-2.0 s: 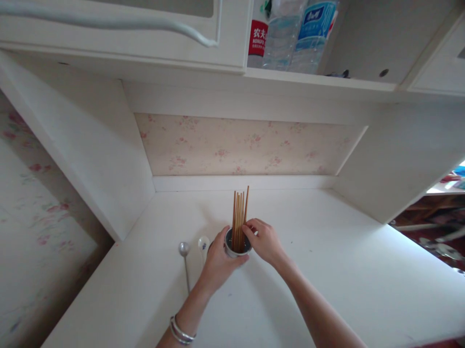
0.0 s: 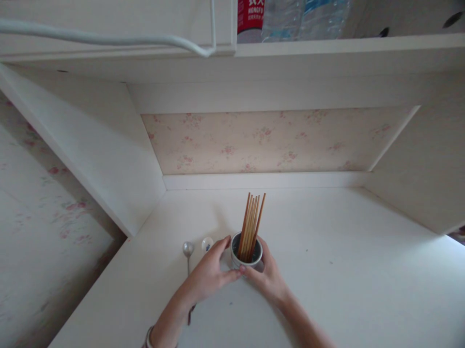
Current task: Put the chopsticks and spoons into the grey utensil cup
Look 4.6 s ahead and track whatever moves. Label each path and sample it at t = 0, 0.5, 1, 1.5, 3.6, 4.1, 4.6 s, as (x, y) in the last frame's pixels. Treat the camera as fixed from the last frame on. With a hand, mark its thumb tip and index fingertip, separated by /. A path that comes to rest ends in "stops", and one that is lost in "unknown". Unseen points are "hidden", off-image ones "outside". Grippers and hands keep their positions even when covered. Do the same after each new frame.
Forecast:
grey utensil cup: (246, 254) (249, 252) (249, 251) (249, 250) hidden (259, 257) (255, 262)
reddish-brown chopstick: (258, 223) (262, 220) (262, 220) (261, 220) hidden (268, 224) hidden
bunch of wooden chopsticks: (250, 227) (253, 223) (254, 223) (254, 224) hidden (260, 226) (255, 243)
long thin metal spoon: (189, 269) (189, 269) (188, 278) (217, 229) hidden (247, 234) (244, 234)
metal tablespoon: hidden (207, 276) (207, 276) (207, 276) (207, 276) (213, 276) (235, 231)
left hand: (242, 269)/(236, 236) (195, 252)/(187, 262) (189, 255)/(185, 267) (212, 209)/(209, 225) unknown

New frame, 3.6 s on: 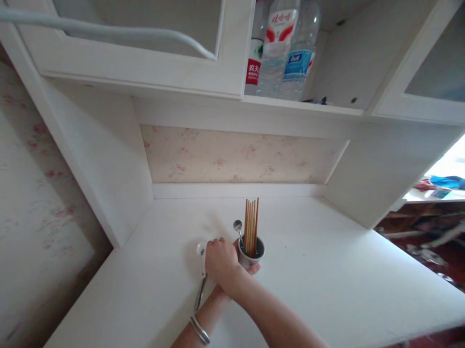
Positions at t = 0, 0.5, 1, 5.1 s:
grey utensil cup: hidden (251, 252) (249, 254) (263, 244)
bunch of wooden chopsticks: hidden (251, 226) (249, 239) (268, 213)
long thin metal spoon: hidden (241, 234) (240, 232) (256, 221)
metal tablespoon: (201, 288) (207, 278) (235, 228) (275, 230)
white ceramic spoon: (201, 254) (201, 254) (201, 254) (264, 236)

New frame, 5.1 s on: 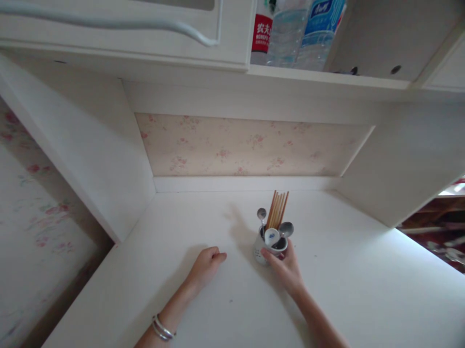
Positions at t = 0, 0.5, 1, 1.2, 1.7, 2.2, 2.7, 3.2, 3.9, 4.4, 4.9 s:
grey utensil cup: (270, 247) (298, 221) stops
bunch of wooden chopsticks: (276, 213) (308, 195) stops
long thin metal spoon: (262, 222) (294, 201) stops
metal tablespoon: (285, 232) (314, 210) stops
white ceramic spoon: (272, 238) (302, 214) stops
right hand: (264, 250)/(273, 236) (293, 221)/(304, 215) unknown

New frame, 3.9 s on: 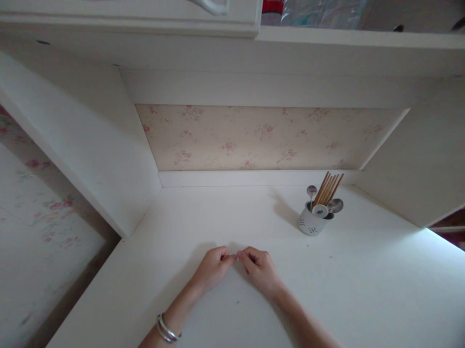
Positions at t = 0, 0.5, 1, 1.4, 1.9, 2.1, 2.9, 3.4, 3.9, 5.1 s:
grey utensil cup: (313, 220) (313, 220) (313, 220) (313, 220) (313, 220) (313, 220) (313, 220) (313, 220) hidden (218, 289)
bunch of wooden chopsticks: (327, 190) (327, 190) (327, 190) (327, 190) (327, 190) (327, 190) (327, 190) (327, 190) hidden (191, 242)
long thin metal spoon: (312, 198) (312, 198) (312, 198) (312, 198) (312, 198) (312, 198) (312, 198) (312, 198) hidden (190, 257)
metal tablespoon: (334, 207) (334, 207) (334, 207) (334, 207) (334, 207) (334, 207) (334, 207) (334, 207) hidden (208, 242)
white ceramic spoon: (320, 211) (320, 211) (320, 211) (320, 211) (320, 211) (320, 211) (320, 211) (320, 211) hidden (214, 260)
left hand: (236, 253)/(225, 263) (236, 254)/(226, 264) (237, 254)/(226, 263) (236, 254)/(225, 264) (236, 254)/(226, 264) (236, 254)/(226, 264) (236, 255)/(226, 264) (237, 257)/(225, 265) (238, 257)/(227, 264) (188, 227)/(205, 218)
right hand: (240, 252)/(242, 267) (239, 252)/(242, 268) (239, 253)/(241, 268) (239, 253)/(240, 267) (239, 253)/(240, 267) (239, 253)/(241, 268) (249, 244)/(251, 259) (304, 222)/(335, 228) unknown

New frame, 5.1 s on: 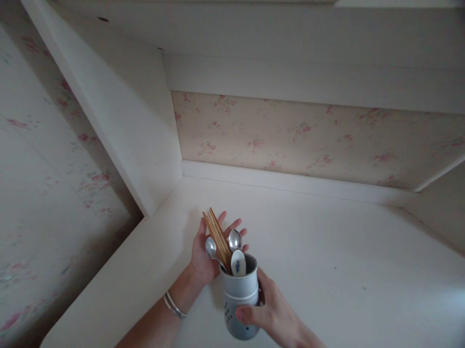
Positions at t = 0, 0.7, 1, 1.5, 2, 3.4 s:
grey utensil cup: (240, 298) (248, 302) (251, 302) (255, 302) (252, 301) (250, 302)
white ceramic spoon: (238, 264) (240, 263) (240, 259) (240, 256) (237, 252) (233, 241)
left hand: (208, 219)/(224, 213) (208, 218)/(221, 214) (209, 219)/(224, 217) (211, 222)/(227, 220) (214, 225)/(229, 223) (233, 232)/(228, 226)
right hand: (237, 314)/(233, 273) (246, 311)/(241, 285) (253, 304)/(241, 284) (259, 296)/(243, 284) (263, 291)/(241, 289) (254, 298)/(233, 280)

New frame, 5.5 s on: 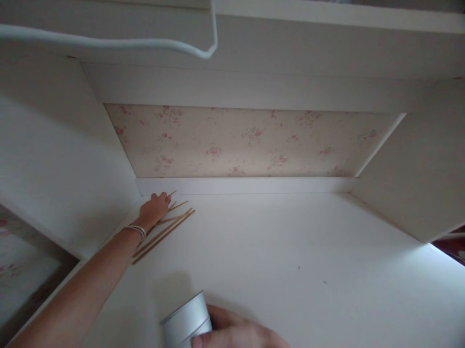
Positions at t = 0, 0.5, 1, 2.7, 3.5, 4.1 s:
grey utensil cup: (187, 325) (189, 329) (190, 334) (231, 263) (203, 202) (201, 196)
bunch of wooden chopsticks: (161, 232) hidden hidden (173, 227) (155, 231) (152, 231)
right hand: outside/(184, 326) outside/(183, 326) outside/(183, 327) (221, 279)/(236, 247) (199, 210)/(211, 196) (199, 218)/(217, 204)

